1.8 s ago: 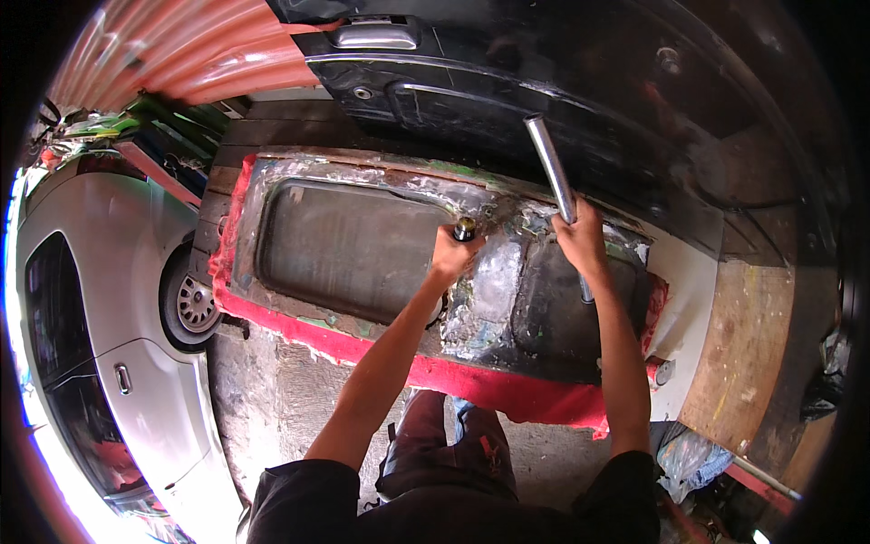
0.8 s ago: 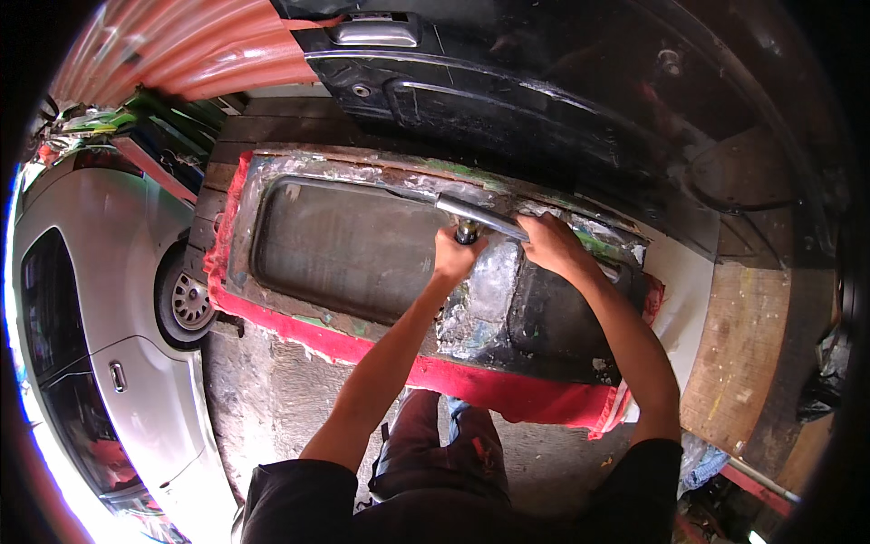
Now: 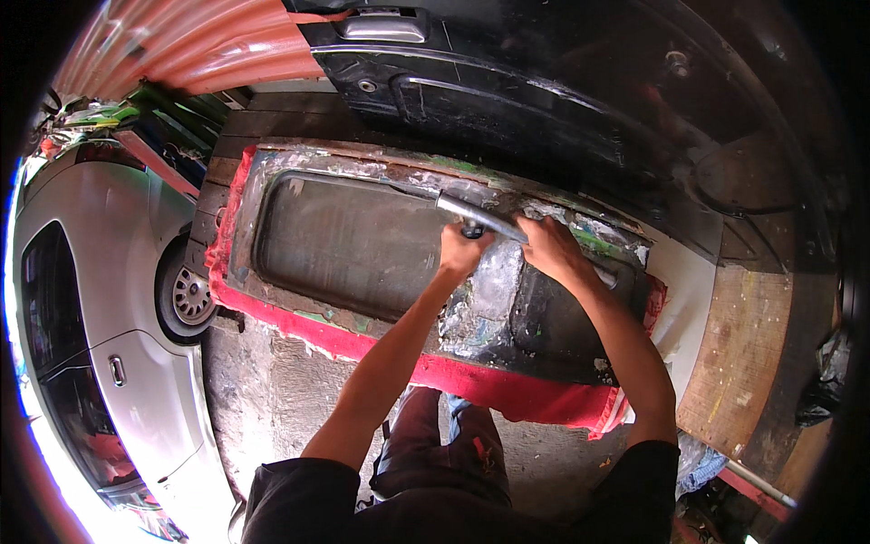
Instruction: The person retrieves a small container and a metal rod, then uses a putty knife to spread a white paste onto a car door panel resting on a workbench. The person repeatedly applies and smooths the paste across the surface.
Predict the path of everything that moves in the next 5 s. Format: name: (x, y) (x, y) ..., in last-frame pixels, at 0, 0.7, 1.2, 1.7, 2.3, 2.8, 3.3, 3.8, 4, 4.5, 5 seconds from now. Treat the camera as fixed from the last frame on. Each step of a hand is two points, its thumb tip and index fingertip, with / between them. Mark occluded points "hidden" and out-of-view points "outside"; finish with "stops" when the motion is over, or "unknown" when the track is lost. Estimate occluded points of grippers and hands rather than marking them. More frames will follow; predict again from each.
silver metal pipe: (523, 237) (546, 222) (526, 232) (540, 217) (556, 190) (525, 235) (549, 203) (565, 180) (529, 232) (559, 210) (540, 225)
right hand: (531, 232)/(529, 214) (542, 220)/(545, 195) (531, 226)/(530, 213) (542, 218)/(544, 211) (541, 206)/(543, 194) (529, 231)/(525, 218) (543, 209)/(545, 194) (552, 187)/(552, 171) (534, 229)/(536, 219) (551, 215)/(554, 193) (532, 231)/(532, 209)

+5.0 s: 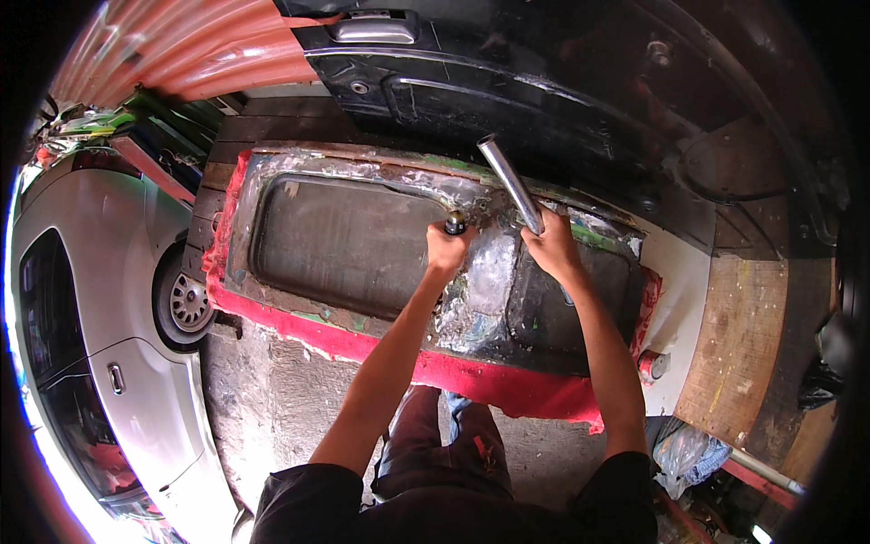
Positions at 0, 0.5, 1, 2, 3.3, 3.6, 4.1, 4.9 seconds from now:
silver metal pipe: (533, 220) (551, 185) (545, 219) (525, 246) (537, 253) (527, 319) (536, 318) (464, 169)
scraper with black and yellow handle: (454, 224) (460, 227) (454, 229) (458, 232) (419, 253) (417, 257) (433, 243) (433, 230)
left hand: (472, 230)/(464, 241) (479, 234)/(467, 245) (474, 238)/(464, 245) (481, 243)/(469, 249) (439, 250)/(434, 256) (424, 256)/(422, 250) (446, 246)/(451, 241) (447, 226)/(448, 243)
right hand: (525, 227)/(525, 205) (538, 195)/(539, 176) (537, 227)/(536, 207) (526, 247)/(523, 233) (528, 260)/(531, 244) (515, 327)/(521, 323) (522, 329)/(524, 322) (462, 177)/(451, 160)

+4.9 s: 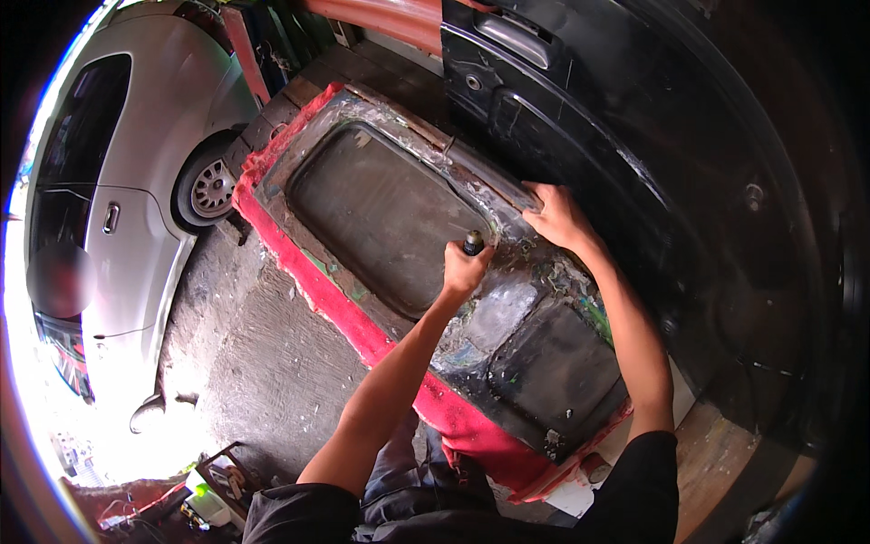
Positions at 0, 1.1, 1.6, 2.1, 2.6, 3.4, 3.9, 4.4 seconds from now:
silver metal pipe: (530, 205) (539, 186) (519, 243) (534, 230) (560, 190) (562, 194) (531, 243) (548, 217)
right hand: (525, 212)/(523, 191) (532, 192)/(531, 181) (527, 249)/(530, 239) (535, 240)/(533, 227) (554, 195)/(557, 178) (556, 204)/(558, 192) (538, 248)/(535, 236) (547, 220)/(546, 196)

